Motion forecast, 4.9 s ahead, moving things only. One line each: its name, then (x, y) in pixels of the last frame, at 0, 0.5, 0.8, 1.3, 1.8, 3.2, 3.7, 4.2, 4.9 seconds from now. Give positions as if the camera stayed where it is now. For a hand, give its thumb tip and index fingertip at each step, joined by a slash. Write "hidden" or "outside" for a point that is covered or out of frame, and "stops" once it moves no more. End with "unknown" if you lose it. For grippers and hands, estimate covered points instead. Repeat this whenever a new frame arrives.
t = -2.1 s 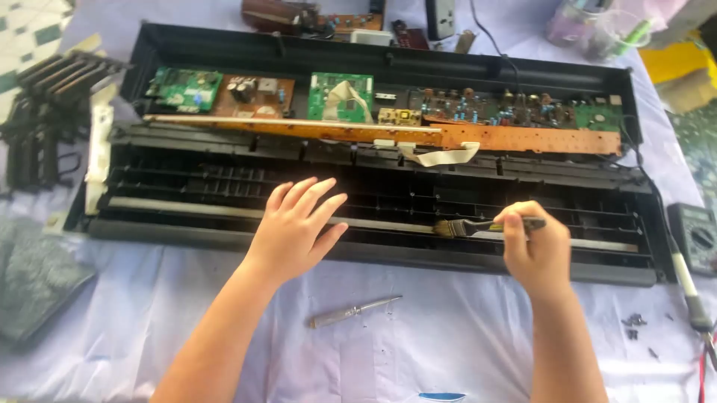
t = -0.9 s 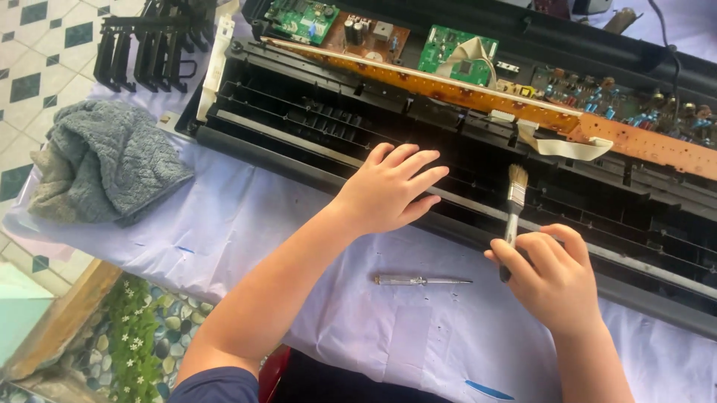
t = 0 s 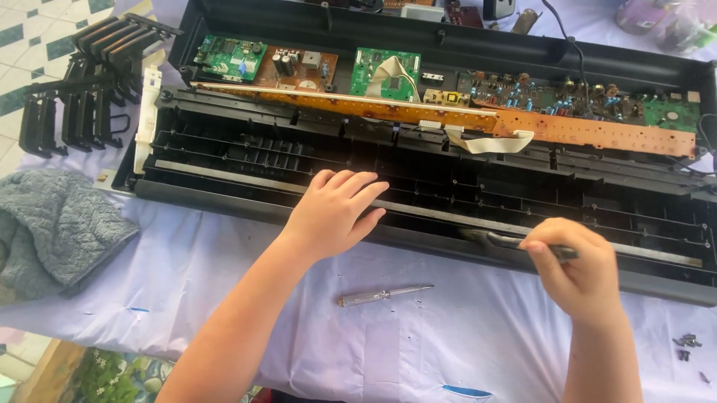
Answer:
small paintbrush with black handle: (518, 243) (566, 243) (586, 240) outside (673, 208) (666, 227) (671, 229) (653, 225) (657, 213)
right hand: (533, 240)/(527, 251) (598, 229)/(572, 239) (616, 212)/(596, 234) outside outside/(706, 212) outside/(704, 218) outside/(710, 215) outside/(702, 209) (697, 201)/(696, 190)

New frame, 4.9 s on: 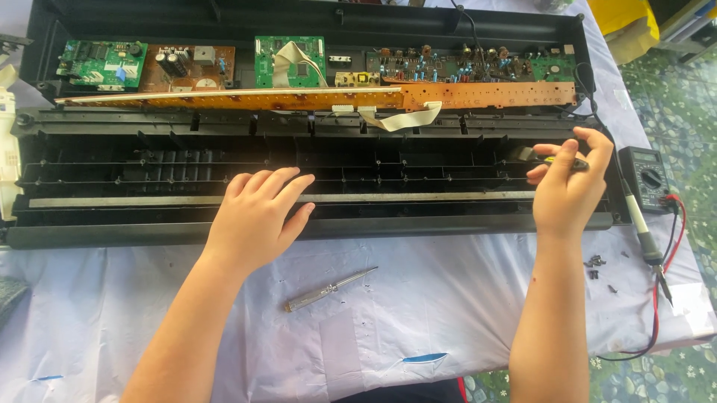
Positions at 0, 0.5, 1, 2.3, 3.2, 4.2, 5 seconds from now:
small paintbrush with black handle: (549, 160) (548, 161) (591, 155) (595, 166) (549, 156) (482, 161) (505, 157)
right hand: (576, 144)/(574, 134) (570, 137)/(570, 145) (609, 148)/(594, 154) (652, 164)/(629, 164) (603, 150)/(589, 142) (494, 156)/(490, 158) (525, 155)/(515, 159)

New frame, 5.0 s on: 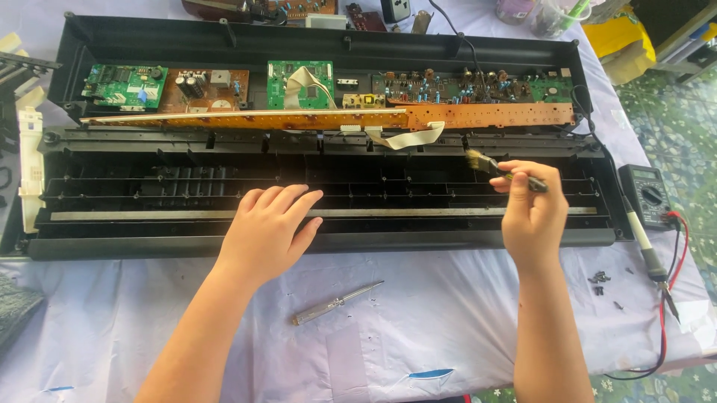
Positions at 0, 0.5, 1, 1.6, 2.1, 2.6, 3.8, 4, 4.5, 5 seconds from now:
small paintbrush with black handle: (505, 174) (474, 179) (476, 179) (485, 177) (481, 178) (480, 179) (486, 174) (478, 171) (462, 168) (383, 156)
left hand: (313, 222)/(317, 198) (314, 223)/(318, 198) (313, 221)/(324, 209) (306, 212)/(307, 217) (304, 209)/(313, 201) (306, 213)/(316, 200) (309, 216)/(317, 206) (310, 216)/(317, 206) (308, 213)/(314, 205) (307, 214)/(312, 208)
right hand: (524, 171)/(515, 175) (490, 175)/(481, 180) (489, 177)/(480, 182) (515, 171)/(498, 174) (511, 169)/(494, 173) (506, 170)/(489, 173) (512, 172)/(522, 156) (510, 172)/(521, 155) (479, 154)/(483, 141) (378, 142)/(371, 136)

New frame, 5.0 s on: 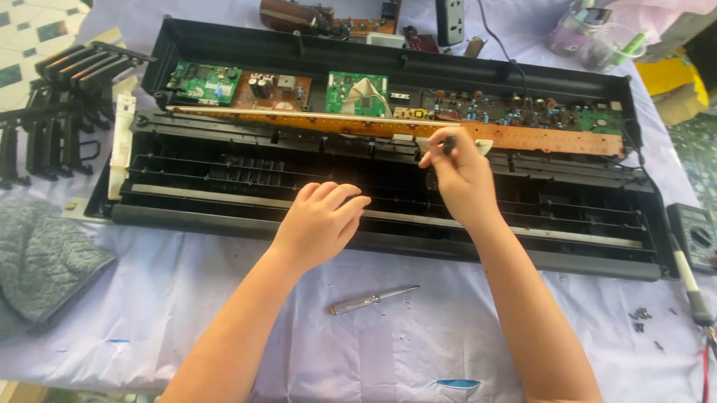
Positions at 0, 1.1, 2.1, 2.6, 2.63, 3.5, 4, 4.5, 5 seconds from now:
small paintbrush with black handle: (438, 165) (339, 160) (274, 132) (283, 134) (287, 130) (277, 142) (304, 141) (258, 172) (262, 168)
left hand: (357, 211)/(362, 206) (221, 176)/(228, 181) (215, 175)/(223, 179) (217, 174)/(226, 179) (217, 175)/(226, 179) (209, 173)/(219, 176) (120, 179)/(136, 175) (129, 173)/(147, 172) (126, 175)/(144, 174)
right hand: (435, 151)/(430, 145) (338, 157)/(334, 153) (264, 125)/(271, 131) (276, 127)/(275, 124) (277, 126)/(274, 123) (272, 135)/(271, 140) (296, 119)/(290, 131) (252, 165)/(242, 168) (253, 165)/(253, 173)

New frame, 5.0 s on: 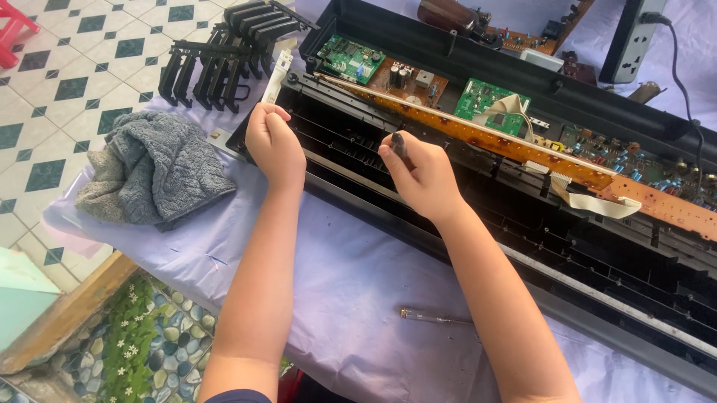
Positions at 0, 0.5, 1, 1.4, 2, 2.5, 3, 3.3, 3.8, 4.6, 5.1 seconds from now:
small paintbrush with black handle: (392, 153) (413, 148) (412, 142) (437, 150) (458, 152) (486, 162) (487, 181) (495, 182) (501, 183) (497, 180) (537, 196)
left hand: (274, 123)/(288, 126) (259, 124)/(268, 124) stops
right hand: (386, 148)/(382, 155) (406, 131)/(397, 136) (406, 123)/(397, 136) (427, 126)/(425, 142) (452, 136)/(447, 159) (470, 139)/(462, 146) (472, 170)/(468, 174) (480, 164)/(475, 162) (476, 163)/(484, 168) (480, 162)/(480, 163) (512, 172)/(503, 172)

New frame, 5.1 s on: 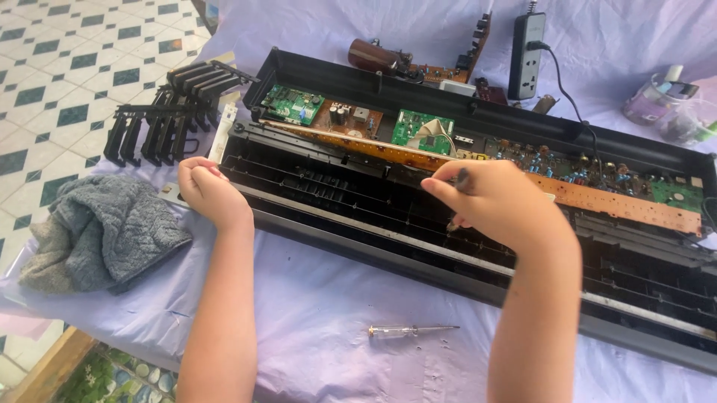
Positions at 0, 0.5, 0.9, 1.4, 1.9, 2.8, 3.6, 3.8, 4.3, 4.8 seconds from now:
small paintbrush with black handle: (457, 201) (499, 223) (506, 222) (529, 227) (566, 214) (517, 232) (515, 229) (526, 226) (560, 230) (557, 231)
left hand: (205, 173)/(214, 171) (241, 168)/(257, 173) (411, 245)/(413, 250) (414, 254)/(416, 253) (413, 247)/(412, 255) (441, 264)/(438, 274) (418, 233)/(420, 234) (406, 226)/(412, 229) (398, 233)/(415, 225) (419, 241)/(407, 246)
right hand: (431, 184)/(429, 185) (488, 206)/(487, 228) (495, 194)/(492, 225) (512, 202)/(512, 235) (607, 173)/(560, 209) (549, 187)/(515, 226) (548, 186)/(513, 224) (563, 182)/(524, 222) (547, 201)/(537, 221) (541, 200)/(540, 234)

